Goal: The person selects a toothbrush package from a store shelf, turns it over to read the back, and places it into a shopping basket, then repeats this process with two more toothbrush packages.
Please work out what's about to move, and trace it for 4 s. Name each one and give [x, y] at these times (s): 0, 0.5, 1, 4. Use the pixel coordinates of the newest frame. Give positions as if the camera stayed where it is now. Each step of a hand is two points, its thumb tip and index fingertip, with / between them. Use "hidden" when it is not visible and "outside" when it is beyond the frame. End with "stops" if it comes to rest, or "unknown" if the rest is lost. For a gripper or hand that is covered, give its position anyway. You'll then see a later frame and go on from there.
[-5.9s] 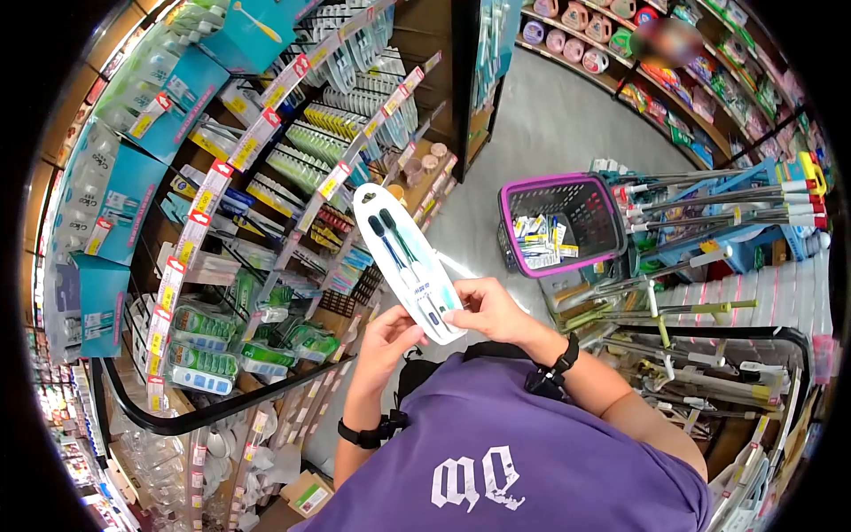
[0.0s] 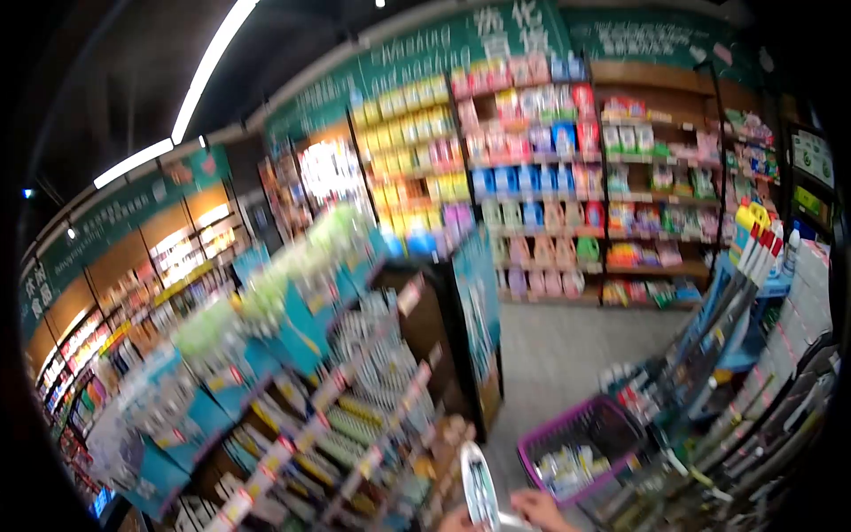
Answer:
white twin toothbrush package: [480, 495] [486, 493] [493, 492] [565, 387]

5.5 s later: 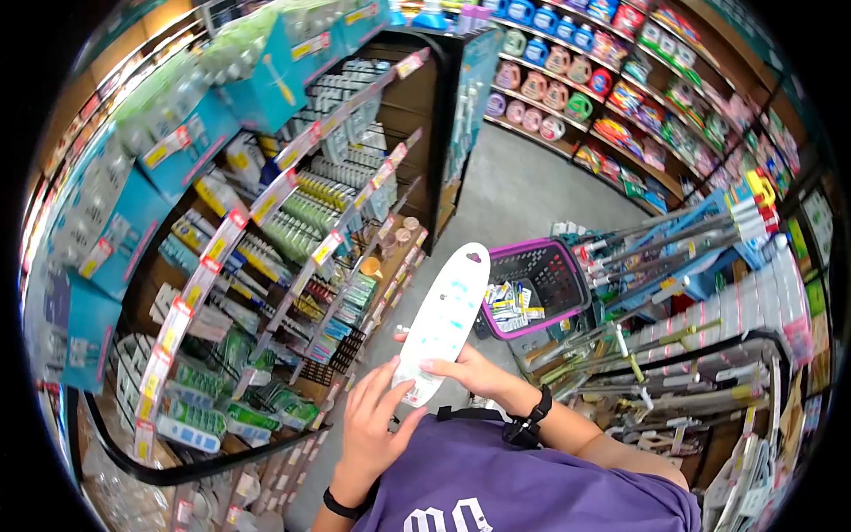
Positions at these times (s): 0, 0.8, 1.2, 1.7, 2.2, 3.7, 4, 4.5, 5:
white twin toothbrush package: [444, 323] [553, 316] [481, 278] [388, 326] [385, 333] [515, 308] [512, 299] [444, 312] [381, 342]
left hand: [415, 406]/[408, 381] [503, 366]/[498, 376] [471, 352]/[475, 358] [421, 385]/[415, 395] [407, 413]/[396, 411] [510, 342]/[512, 334] [522, 340]/[516, 333] [431, 395]/[423, 384] [396, 434]/[384, 410]
right hand: [423, 369]/[405, 335] [558, 338]/[525, 309] [512, 325]/[487, 315] [428, 343]/[406, 340] [406, 356]/[398, 355] [541, 332]/[529, 318] [533, 355]/[521, 308] [477, 371]/[419, 336] [416, 401]/[364, 362]

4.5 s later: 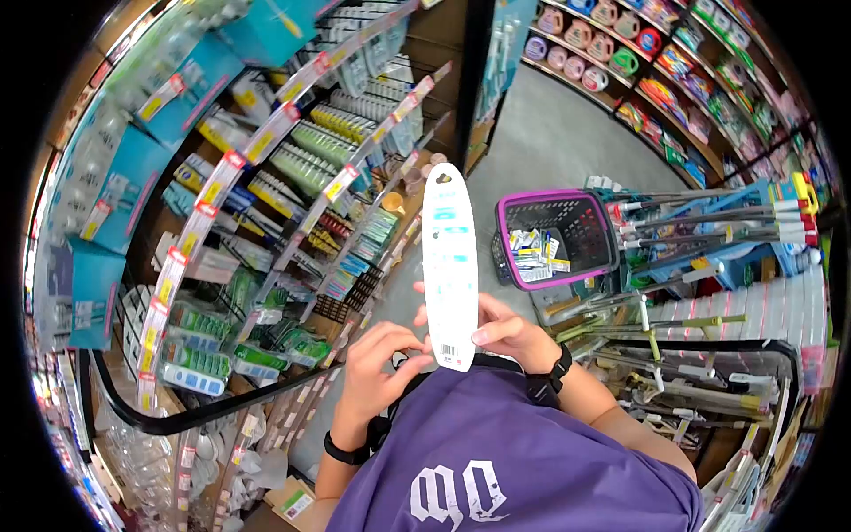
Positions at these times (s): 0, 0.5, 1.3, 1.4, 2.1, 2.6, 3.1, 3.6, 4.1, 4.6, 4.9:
white twin toothbrush package: [451, 266] [375, 295] [407, 311] [427, 306] [477, 274] [475, 276] [449, 279] [343, 296] [305, 306] [386, 275] [482, 261]
left hand: [428, 359]/[420, 346] [386, 397]/[375, 371] [395, 411]/[392, 382] [407, 408]/[408, 379] [481, 379]/[471, 354] [473, 322]/[475, 317] [447, 340]/[450, 330] [374, 359]/[375, 344] [337, 369]/[339, 354] [399, 318]/[404, 306] [487, 312]/[487, 297]
right hand: [479, 341]/[421, 289] [406, 368]/[358, 315] [438, 395]/[375, 332] [457, 392]/[390, 328] [487, 362]/[474, 289] [499, 342]/[500, 270] [472, 364]/[465, 364] [378, 376]/[384, 372] [338, 388]/[346, 380] [474, 367]/[474, 344] [520, 352]/[519, 304]

